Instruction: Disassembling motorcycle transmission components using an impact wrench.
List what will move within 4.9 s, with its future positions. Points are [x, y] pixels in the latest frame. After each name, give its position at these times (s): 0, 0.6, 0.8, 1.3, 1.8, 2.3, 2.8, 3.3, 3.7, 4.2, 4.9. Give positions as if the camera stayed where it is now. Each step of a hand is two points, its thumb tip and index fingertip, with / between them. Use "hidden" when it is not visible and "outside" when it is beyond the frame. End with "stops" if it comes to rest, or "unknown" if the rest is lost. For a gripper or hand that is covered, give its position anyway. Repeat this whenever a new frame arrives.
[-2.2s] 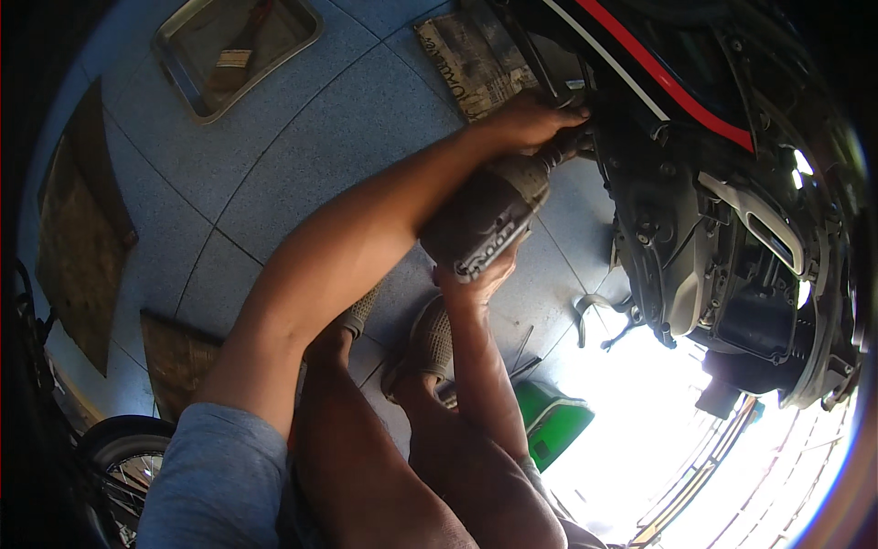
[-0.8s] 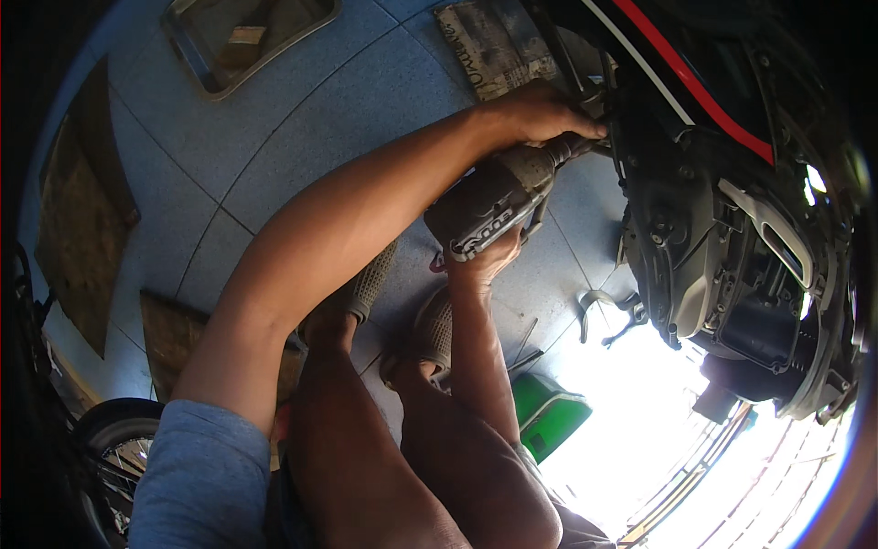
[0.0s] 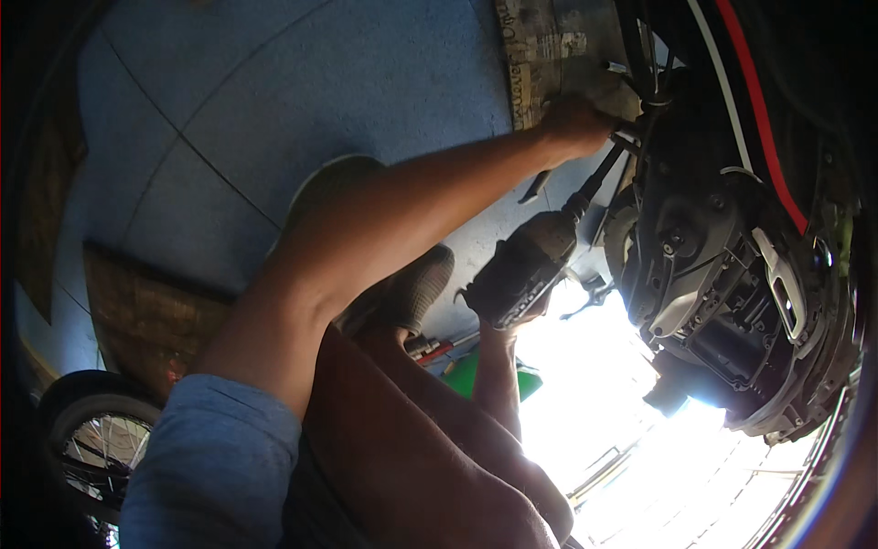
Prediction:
cordless impact wrench: [524, 268] [552, 296] [561, 284] [554, 260] [543, 234] [538, 237] [531, 306] [551, 289] [543, 284] [545, 277] [536, 307]
long socket extension: [604, 167] [616, 210] hidden hidden hidden hidden [596, 218] hidden hidden hidden [607, 227]
left hand: [612, 124]/[602, 125] [457, 26]/[469, 9] [478, 38]/[478, 16] [646, 170]/[644, 164] [643, 170]/[648, 165] [642, 157]/[641, 153] [643, 166]/[643, 158] [631, 206]/[632, 208] [636, 201]/[625, 206] [638, 196]/[622, 188] [630, 199]/[622, 201]
right hand: [506, 258]/[533, 252] [536, 288]/[555, 272] [535, 273]/[562, 260] [525, 257]/[572, 248] [498, 234]/[557, 227] [489, 229]/[539, 220] [511, 280]/[552, 272] [526, 282]/[565, 278] [522, 274]/[562, 268] [504, 265]/[549, 259] [526, 291]/[557, 284]

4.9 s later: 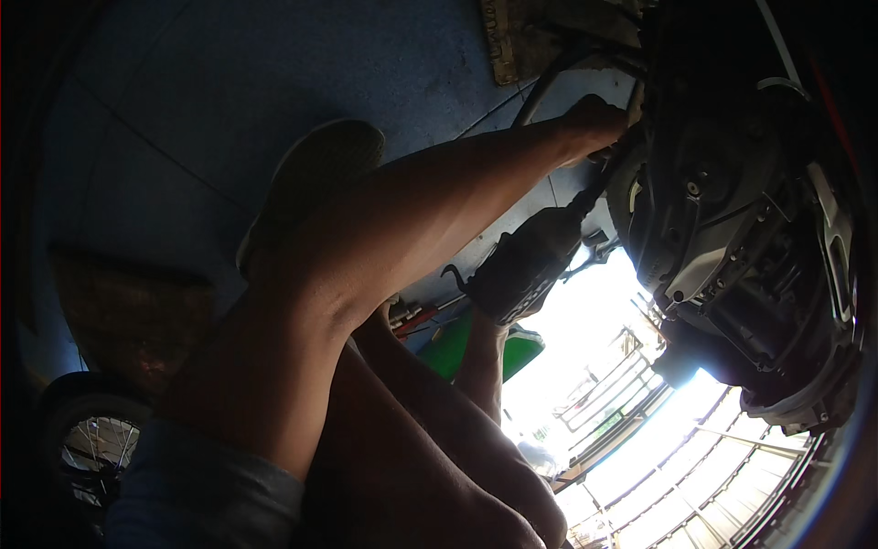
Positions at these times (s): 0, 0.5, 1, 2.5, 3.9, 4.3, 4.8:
cordless impact wrench: [525, 264] [539, 242] [515, 230] [584, 238] [614, 210] [611, 191] [577, 191]
long socket extension: [610, 165] [608, 162] [606, 160] [716, 136] hidden hidden [707, 107]
left hand: [636, 135]/[626, 139] [645, 140]/[634, 137] [638, 138]/[634, 141] [776, 158]/[772, 145] [770, 151]/[744, 112] [756, 117]/[730, 106] [731, 113]/[742, 104]
right hand: [513, 244]/[552, 235] [503, 230]/[561, 224] [481, 216]/[521, 208] [542, 213]/[611, 215] [560, 178]/[615, 180] [575, 183]/[601, 185] [561, 176]/[601, 180]

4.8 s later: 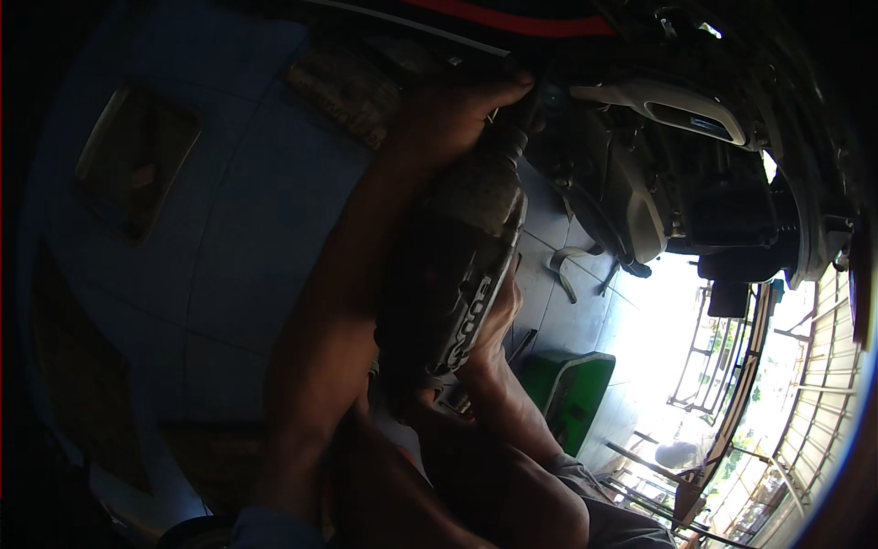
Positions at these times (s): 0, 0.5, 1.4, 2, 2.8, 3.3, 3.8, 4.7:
cordless impact wrench: [453, 268] [486, 338] [476, 327] stops
long socket extension: [524, 107] [518, 178] [495, 259] stops
handful of cover bolts: hidden [534, 132] hidden hidden [705, 223] [670, 274] hidden hidden
left hand: [523, 103]/[532, 81] [538, 112]/[529, 109] [469, 89]/[461, 68] [607, 137]/[610, 105] [666, 180]/[641, 155] [657, 229]/[635, 259] [533, 177]/[547, 188] [493, 171]/[509, 186]
right hand: [441, 263]/[479, 241] [483, 319]/[515, 293] [488, 333]/[496, 321] [515, 339]/[522, 329] [674, 287]/[660, 281] [652, 272]/[635, 267] [578, 227]/[571, 229] [486, 219]/[492, 200]

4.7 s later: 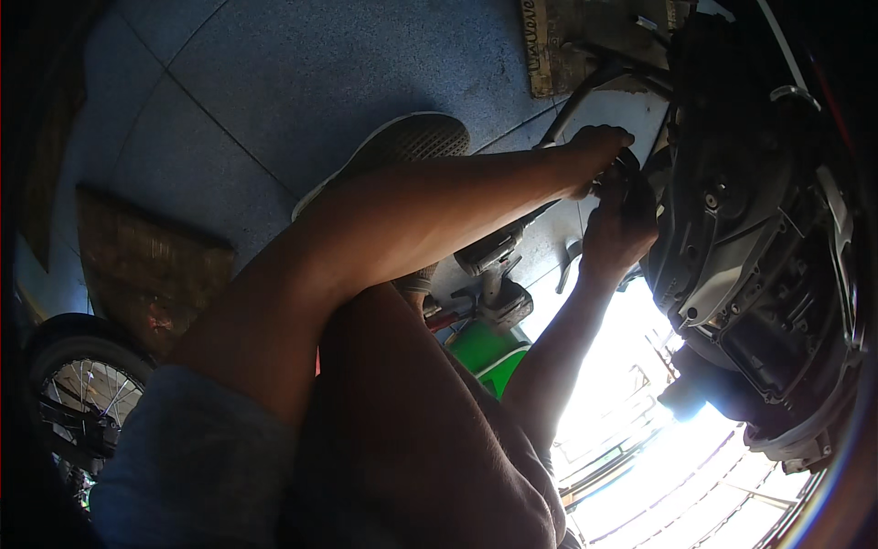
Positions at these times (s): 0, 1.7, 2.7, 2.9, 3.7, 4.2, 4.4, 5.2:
transmission cover with kick-start lever: [700, 226] [700, 226] [700, 226] [700, 226] [708, 215] [672, 207] [639, 206] [507, 132]
left hand: [629, 137]/[631, 160] [690, 46]/[669, 44] outside [686, 146]/[668, 99] [732, 53]/[709, 37] [694, 7]/[695, 28] [661, 18]/[674, 43] outside
right hand: [612, 170]/[623, 159] [637, 147]/[641, 138] [625, 296]/[640, 292] [689, 326]/[711, 331] [679, 314]/[681, 310] [634, 327]/[631, 302] [597, 320]/[601, 299] [457, 201]/[469, 181]

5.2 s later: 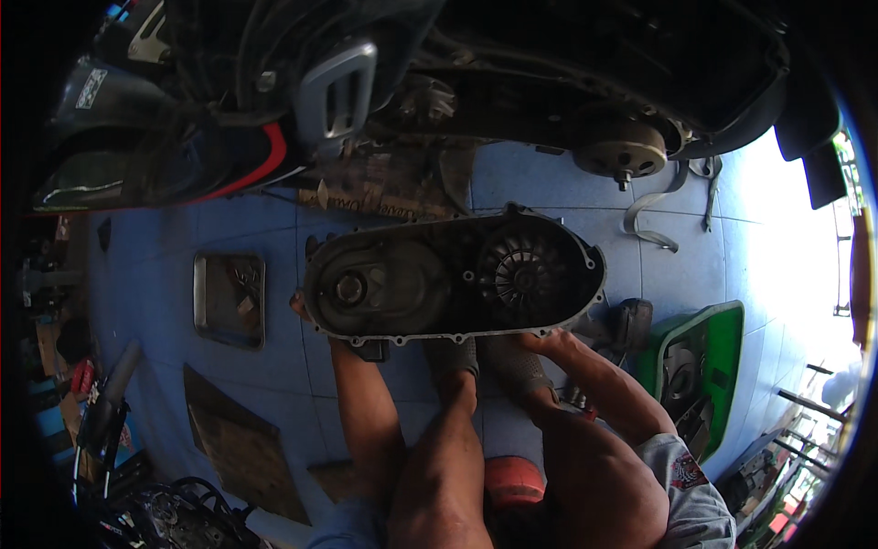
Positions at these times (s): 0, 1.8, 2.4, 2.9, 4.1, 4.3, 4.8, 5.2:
transmission cover with kick-start lever: [453, 279] [312, 292] [336, 288] [336, 251] [320, 283] [318, 309] [332, 328] [345, 315]
left hand: [298, 295]/[320, 239] [269, 364]/[282, 349] [384, 291]/[370, 275] [336, 263]/[330, 263] [359, 272]/[349, 268] [383, 274]/[374, 272] [407, 280]/[401, 272] [414, 307]/[406, 295]
right hand: [505, 322]/[495, 306] [345, 268]/[351, 267] [460, 287]/[465, 270] [479, 315]/[473, 297] [656, 247]/[658, 246] [563, 257]/[559, 255] [269, 303]/[265, 277] [392, 198]/[405, 207]

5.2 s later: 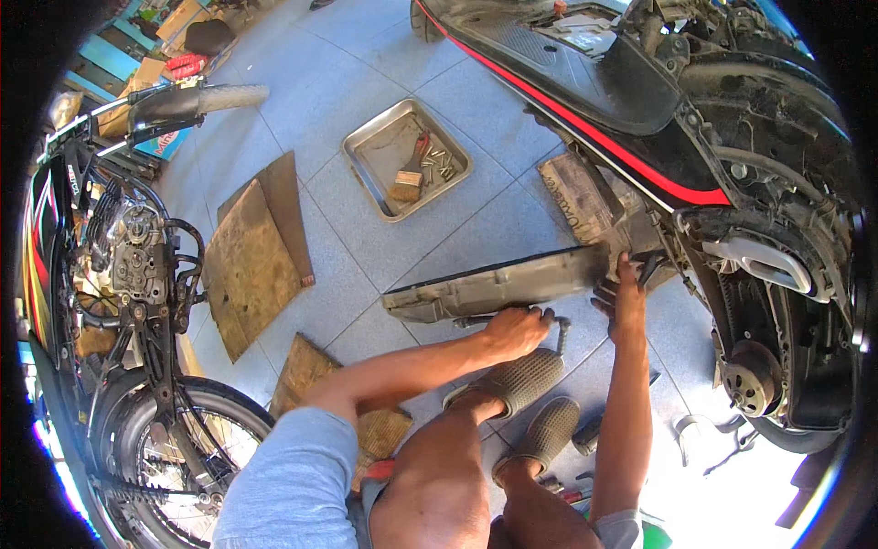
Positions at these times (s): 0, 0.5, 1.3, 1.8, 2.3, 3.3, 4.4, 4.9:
cordless impact wrench: [589, 436] [589, 436] [589, 436] [600, 433] [593, 453] [624, 529] [632, 478] [637, 478]
long socket extension: [653, 377] [653, 377] [653, 377] [653, 377] [634, 390] [639, 395] hidden hidden
transmission cover with kick-start lever: [508, 285] [413, 281] [326, 184] [381, 214] stops
left hand: [540, 330]/[541, 315] [395, 329]/[407, 321] [294, 233]/[294, 225] [497, 354]/[484, 337] [628, 409]/[625, 400] [640, 406]/[637, 398] [710, 268]/[684, 194] [703, 333]/[727, 295]
right hand: [622, 258]/[613, 268] [514, 341]/[518, 341] [613, 455]/[628, 446] [593, 458]/[614, 445] [590, 467]/[616, 449] [596, 515]/[616, 505] [621, 452]/[638, 454] [628, 453]/[647, 454]

